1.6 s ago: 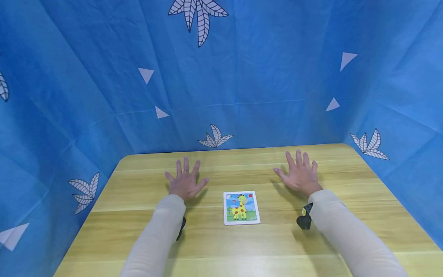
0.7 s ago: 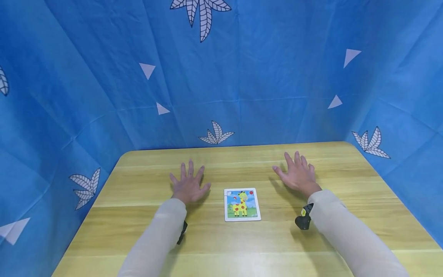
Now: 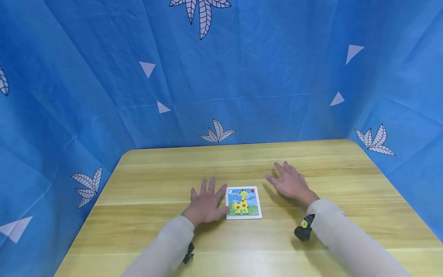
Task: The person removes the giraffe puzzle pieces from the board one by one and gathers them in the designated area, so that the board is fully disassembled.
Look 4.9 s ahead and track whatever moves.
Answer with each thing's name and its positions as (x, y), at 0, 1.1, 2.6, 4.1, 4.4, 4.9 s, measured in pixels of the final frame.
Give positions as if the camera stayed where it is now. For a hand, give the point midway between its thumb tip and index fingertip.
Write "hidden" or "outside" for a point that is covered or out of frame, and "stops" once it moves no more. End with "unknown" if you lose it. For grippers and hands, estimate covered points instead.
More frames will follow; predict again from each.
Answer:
left hand: (229, 195) (250, 234) unknown
right hand: (272, 168) (244, 185) (234, 192) stops

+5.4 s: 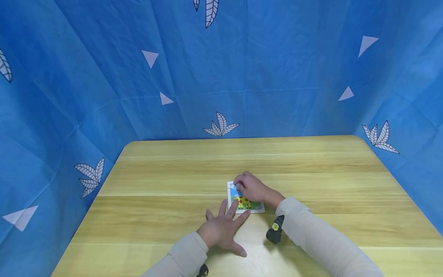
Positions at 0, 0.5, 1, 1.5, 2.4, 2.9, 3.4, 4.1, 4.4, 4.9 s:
blue puzzle piece with white cloud: (233, 188) (233, 188) (234, 187) (234, 187) (235, 188) (237, 187) (244, 181) (277, 179) stops
right hand: (237, 184) (237, 184) (237, 183) (236, 183) (236, 185) (239, 184) (248, 179) (278, 174) stops

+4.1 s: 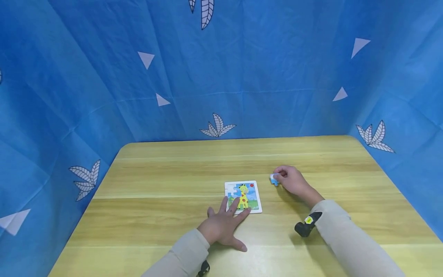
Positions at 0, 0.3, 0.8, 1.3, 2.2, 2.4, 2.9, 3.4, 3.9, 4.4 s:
right hand: (275, 174) (276, 176) (276, 177) (275, 178) (276, 180) (276, 180) (276, 177) (262, 175) (248, 176) (239, 181)

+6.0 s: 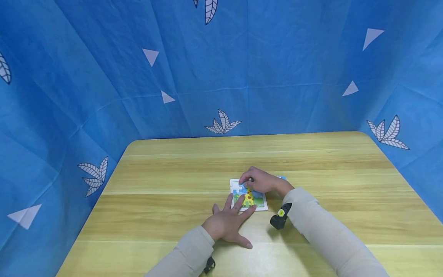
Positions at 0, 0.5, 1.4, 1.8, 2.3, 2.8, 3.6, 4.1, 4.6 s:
puzzle piece with giraffe head: (247, 185) (247, 185) (246, 183) (246, 181) (256, 176) (273, 172) (293, 179) stops
right hand: (244, 184) (244, 183) (245, 181) (246, 180) (257, 172) (273, 169) (293, 175) stops

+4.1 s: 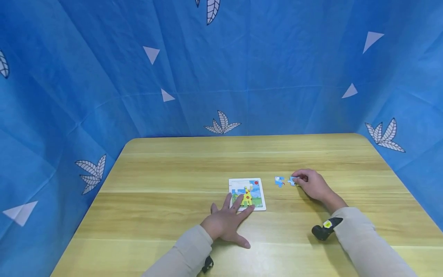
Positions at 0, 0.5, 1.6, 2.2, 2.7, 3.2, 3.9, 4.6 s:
right hand: (293, 178) (293, 177) (294, 174) (284, 171) (267, 174) (253, 182) (252, 186) (252, 187)

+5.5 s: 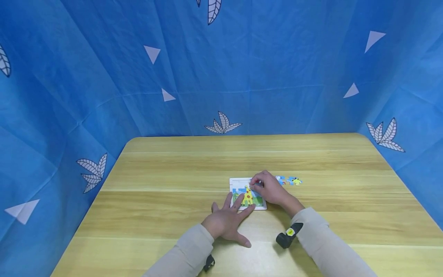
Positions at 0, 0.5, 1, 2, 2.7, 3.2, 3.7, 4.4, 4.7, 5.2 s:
blue puzzle piece with red sun: (259, 183) (258, 180) (258, 179) (289, 177) (309, 180) (309, 180) (308, 180) (307, 180) (308, 181) hidden
right hand: (252, 185) (254, 182) (257, 179) (288, 175) (306, 177) (308, 178) (307, 178) (306, 178) (308, 175) (298, 171)

